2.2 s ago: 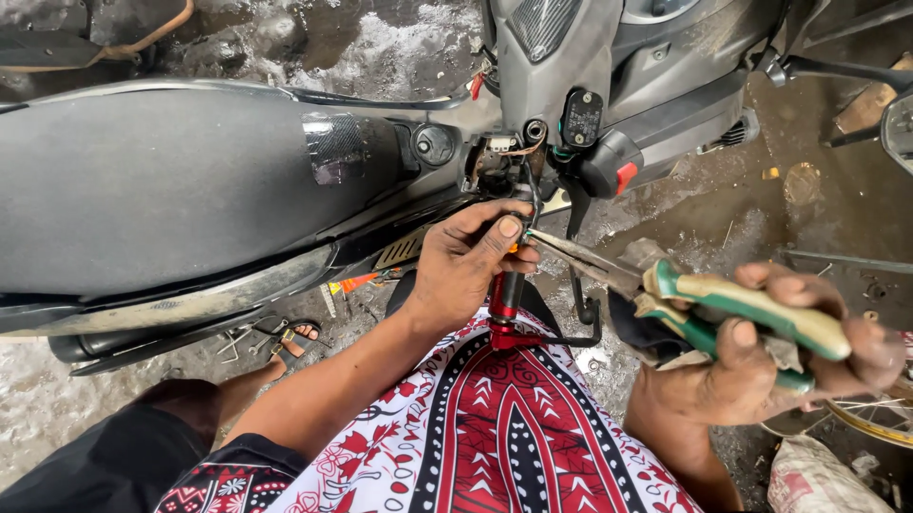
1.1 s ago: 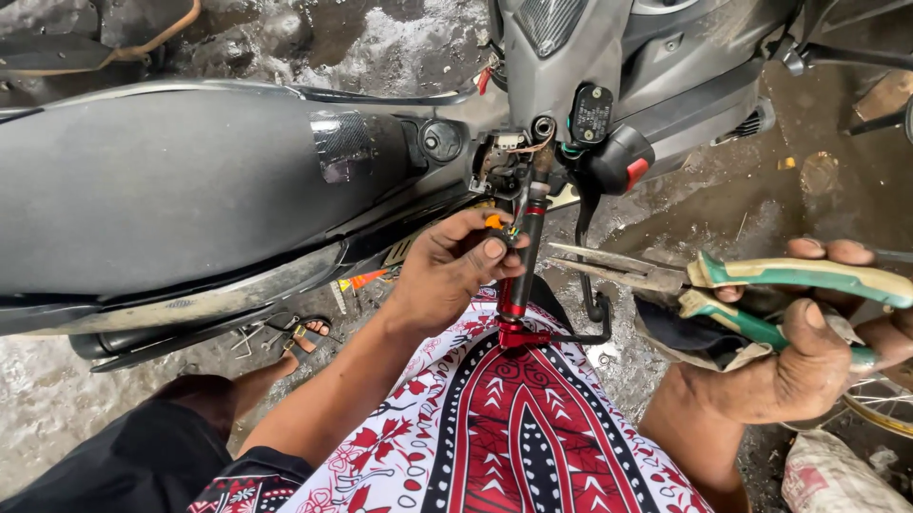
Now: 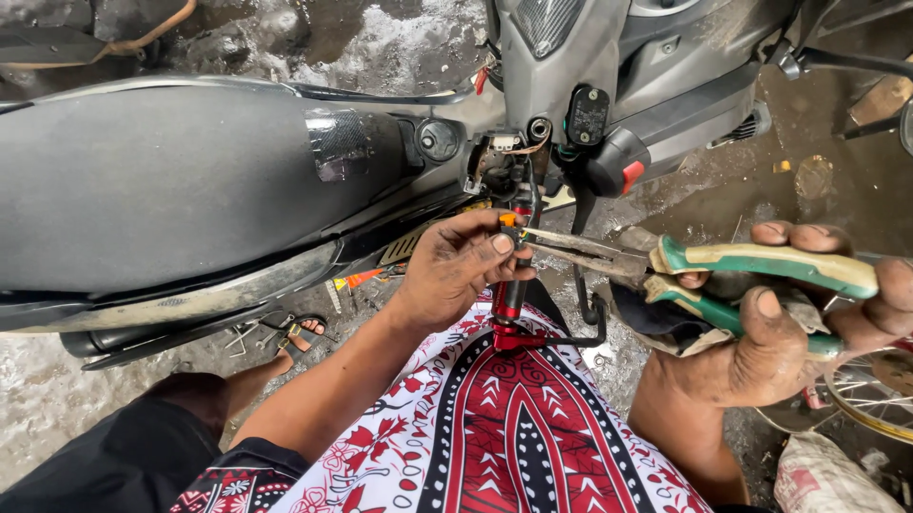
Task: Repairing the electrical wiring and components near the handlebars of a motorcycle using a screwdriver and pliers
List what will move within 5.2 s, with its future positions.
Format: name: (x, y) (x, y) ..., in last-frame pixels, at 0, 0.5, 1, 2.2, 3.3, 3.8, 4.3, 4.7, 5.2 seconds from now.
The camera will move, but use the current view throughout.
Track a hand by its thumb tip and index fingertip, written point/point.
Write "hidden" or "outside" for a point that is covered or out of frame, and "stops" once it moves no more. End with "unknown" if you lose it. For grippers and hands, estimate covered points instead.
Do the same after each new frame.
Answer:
green and cream long-nose pliers: (671, 274) (667, 276) (669, 280) (676, 268) (670, 277) (669, 284) (667, 290) (665, 296) (671, 300)
small switch with orange button: (509, 225) (508, 224) (510, 226) (512, 223) (520, 226) stops
dark and grey scrap of sandpaper: (659, 322) (654, 324) (655, 327) (663, 317) (661, 321) (660, 329) (664, 332) (652, 339) (658, 342)
left hand: (505, 247)/(511, 222) (505, 245)/(504, 222) (507, 243)/(508, 223) (512, 241)/(517, 230) (517, 238)/(529, 231) stops
right hand: (766, 287)/(880, 287) (743, 297)/(872, 307) (749, 298)/(873, 310) (745, 283)/(886, 274) (740, 285)/(862, 278) (747, 292)/(844, 323) (745, 297)/(866, 315) (740, 323)/(856, 341) (763, 317)/(865, 345)

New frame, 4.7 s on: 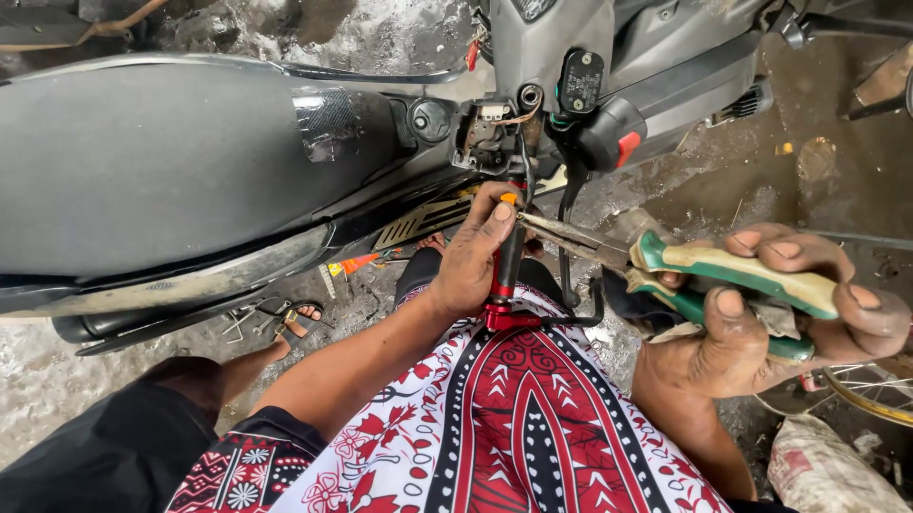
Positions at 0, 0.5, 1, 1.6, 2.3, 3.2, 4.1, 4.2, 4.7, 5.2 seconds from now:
green and cream long-nose pliers: (656, 269) (659, 269) (650, 274) (646, 283) (646, 288) (668, 305) (633, 271) (618, 273) (592, 260) (473, 294)
small switch with orange button: (509, 201) (512, 201) (509, 203) (510, 202) (509, 203) (499, 203) (460, 186) (460, 186) (460, 186) hidden
dark and grey scrap of sandpaper: (642, 313) (645, 312) (641, 316) (634, 321) (636, 330) (662, 353) hidden hidden hidden hidden
left hand: (506, 208)/(521, 202) (508, 209)/(523, 205) (506, 208)/(520, 208) (507, 208)/(521, 203) (506, 209)/(521, 210) (485, 212)/(504, 208) (428, 247)/(429, 246) (410, 276)/(408, 274) (374, 333)/(359, 331) (398, 312)/(403, 296)
right hand: (733, 296)/(851, 311) (755, 285)/(860, 309) (727, 302)/(851, 317) (707, 309)/(843, 335) (711, 314)/(830, 343) (717, 341)/(807, 369) (635, 277)/(630, 256) (618, 279)/(608, 259) (591, 273)/(585, 255) (469, 300)/(464, 286)

